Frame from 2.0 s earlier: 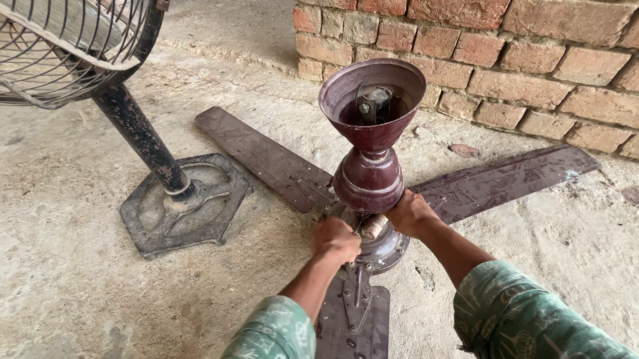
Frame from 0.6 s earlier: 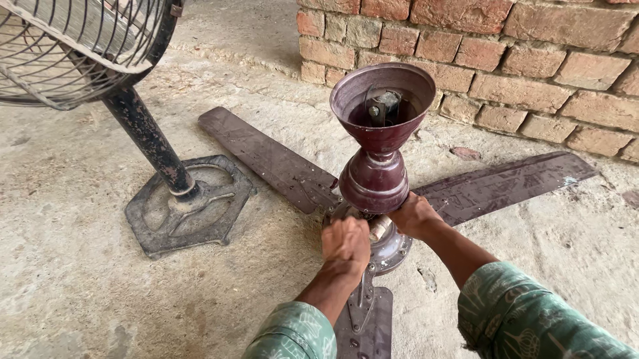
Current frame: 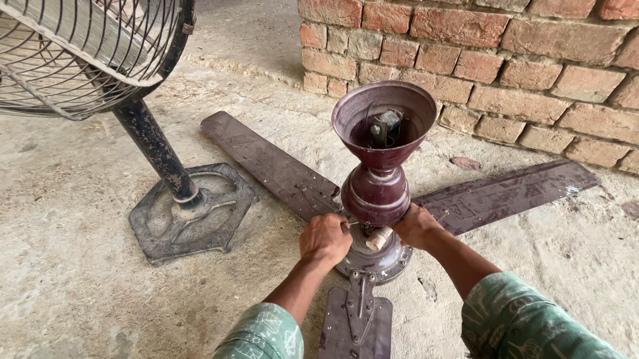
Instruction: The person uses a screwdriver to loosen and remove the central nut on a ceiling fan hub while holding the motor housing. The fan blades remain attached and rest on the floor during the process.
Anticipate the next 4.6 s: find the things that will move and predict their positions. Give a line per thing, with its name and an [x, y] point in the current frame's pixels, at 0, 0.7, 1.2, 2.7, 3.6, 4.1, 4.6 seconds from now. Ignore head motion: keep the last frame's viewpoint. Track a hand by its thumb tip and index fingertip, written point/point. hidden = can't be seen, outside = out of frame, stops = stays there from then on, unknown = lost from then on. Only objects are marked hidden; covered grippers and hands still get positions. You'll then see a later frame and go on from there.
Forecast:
maroon ceiling fan: [376, 207] [376, 209] [376, 207] [377, 207] [380, 212] [372, 211] [395, 222]
small screwdriver: [347, 225] [327, 179] [328, 171] [335, 164] [339, 165] [323, 179] [339, 185]
left hand: [340, 230]/[343, 231] [343, 170]/[341, 182] [350, 168]/[352, 178] [365, 171]/[351, 173] [360, 175]/[354, 178] [343, 191]/[315, 180] [372, 203]/[349, 191]
right hand: [385, 217]/[391, 221] [419, 184]/[399, 189] [420, 138]/[397, 150] [450, 106]/[415, 92] [369, 168]/[376, 151] [369, 156]/[382, 140] [383, 172]/[390, 155]

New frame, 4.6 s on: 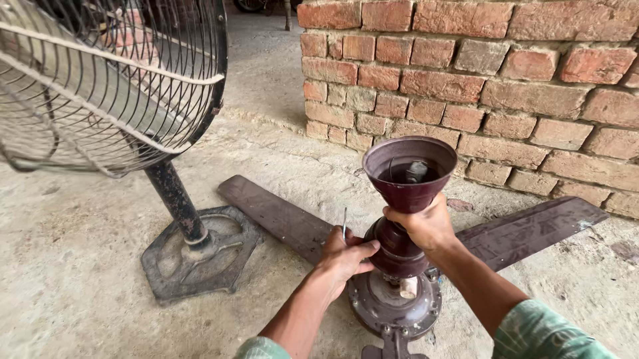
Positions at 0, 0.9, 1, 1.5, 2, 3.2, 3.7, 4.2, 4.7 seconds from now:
maroon ceiling fan: [398, 261] [433, 272] [441, 283] [445, 287] [442, 285] [443, 282] [479, 309] [479, 312] [433, 301]
small screwdriver: [344, 226] [376, 230] [387, 236] [404, 240] [395, 244] [395, 249] [421, 270] [423, 278] [377, 280]
left hand: [376, 244]/[353, 231] [411, 264]/[379, 246] [412, 268]/[387, 253] [419, 276]/[402, 262] [424, 274]/[400, 259] [435, 289]/[395, 266] [475, 314]/[437, 295] [480, 320]/[448, 306] [439, 309]/[393, 300]
right hand: [386, 214]/[391, 198] [421, 229]/[427, 201] [424, 233]/[430, 205] [424, 238]/[429, 224] [420, 216]/[439, 211] [428, 234]/[434, 226] [462, 256]/[469, 250] [462, 263]/[467, 252] [413, 251]/[421, 243]

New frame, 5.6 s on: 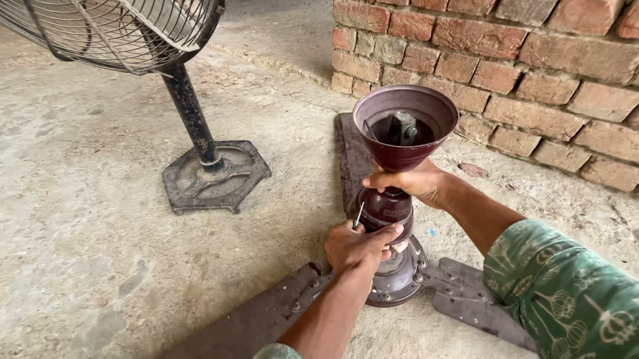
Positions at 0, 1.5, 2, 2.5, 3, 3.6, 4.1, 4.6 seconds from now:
small screwdriver: [357, 218] [354, 228] [354, 230] [355, 233] [363, 239] [372, 242] stops
left hand: [397, 231]/[374, 227] [351, 234]/[350, 249] [353, 226]/[357, 240] [347, 230]/[350, 242] [362, 234]/[361, 224] [367, 245]/[366, 246] [370, 245]/[371, 240] [366, 251]/[368, 255]
right hand: [368, 189]/[376, 179] [382, 215]/[398, 178] [380, 216]/[393, 184] [386, 217]/[389, 182] [394, 218]/[384, 178] stops

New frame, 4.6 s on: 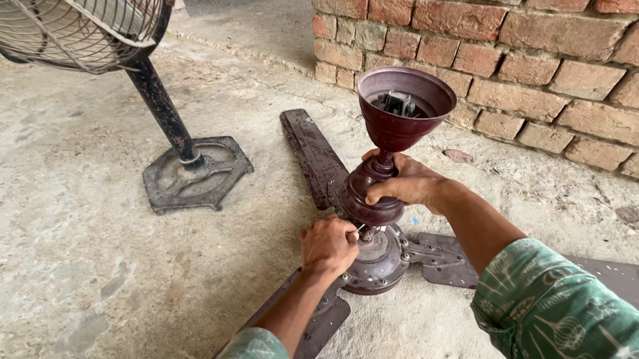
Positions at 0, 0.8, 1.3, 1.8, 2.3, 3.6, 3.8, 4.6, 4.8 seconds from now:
maroon ceiling fan: [371, 210] [370, 212] [369, 213] [361, 212] [360, 200] [356, 198] [354, 194] stops
small screwdriver: [356, 231] [364, 235] hidden hidden hidden [355, 221] [352, 219] [345, 220] [351, 219]
left hand: [351, 243]/[353, 246] [361, 247]/[361, 248] [361, 241]/[357, 242] [366, 236]/[361, 238] [352, 224]/[346, 223] [355, 230]/[355, 226] [350, 232]/[352, 229] [342, 224]/[346, 240] [350, 220]/[346, 232]
right hand: [370, 205]/[362, 163] [369, 205]/[361, 162] [367, 208]/[356, 164] [362, 206]/[349, 160] [361, 195]/[353, 153] [366, 210]/[361, 211] [363, 206]/[358, 197] [361, 200]/[357, 198] [360, 202]/[352, 204]

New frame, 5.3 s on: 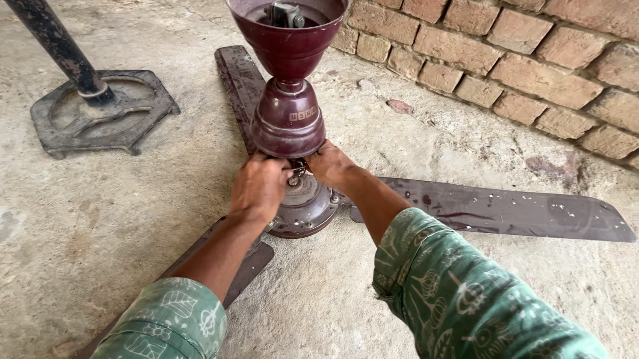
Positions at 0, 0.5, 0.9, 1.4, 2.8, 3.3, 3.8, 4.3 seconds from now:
maroon ceiling fan: [289, 141] [288, 139] [287, 142] [285, 143] [298, 153] stops
small screwdriver: [294, 171] [272, 174] [273, 178] [273, 176] [290, 177] [291, 178] [282, 179] [284, 172]
left hand: [282, 173]/[284, 173] [270, 182]/[266, 179] [271, 186]/[271, 179] [266, 182]/[272, 172] [279, 180]/[280, 178] [277, 180]/[279, 183] [280, 182]/[284, 175] [285, 172]/[280, 176]
right hand: [304, 154]/[295, 164] [298, 148]/[287, 156] [298, 149]/[286, 150] [301, 153]/[292, 159] [311, 166]/[305, 179] [311, 163]/[306, 178] [308, 165]/[303, 178] [307, 163]/[301, 175]

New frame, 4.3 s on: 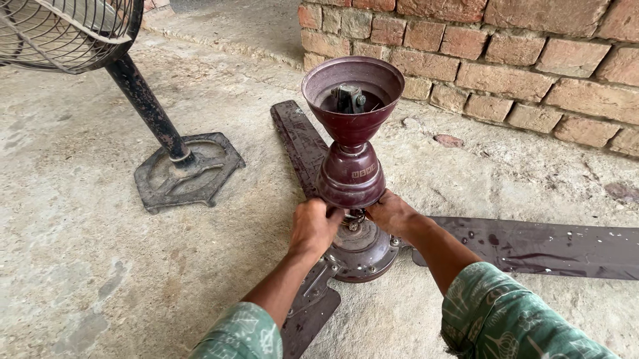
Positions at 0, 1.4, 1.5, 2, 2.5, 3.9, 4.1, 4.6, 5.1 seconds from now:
maroon ceiling fan: [351, 191] [354, 192] [354, 191] [360, 191] stops
small screwdriver: [339, 213] [343, 223] [344, 221] [350, 217] [350, 223] [346, 224] [348, 220] [353, 219] [355, 223]
left hand: [340, 213]/[336, 217] [337, 228]/[329, 225] [341, 226]/[331, 221] [345, 218]/[337, 216] [342, 226]/[343, 228] [340, 229]/[337, 229] [345, 225]/[342, 219] [341, 224]/[341, 235] [354, 225]/[349, 228]
right hand: [361, 204]/[355, 215] [363, 203]/[357, 215] [363, 204]/[355, 212] [364, 205]/[356, 202] [366, 202]/[362, 208] [365, 207]/[361, 198] stops

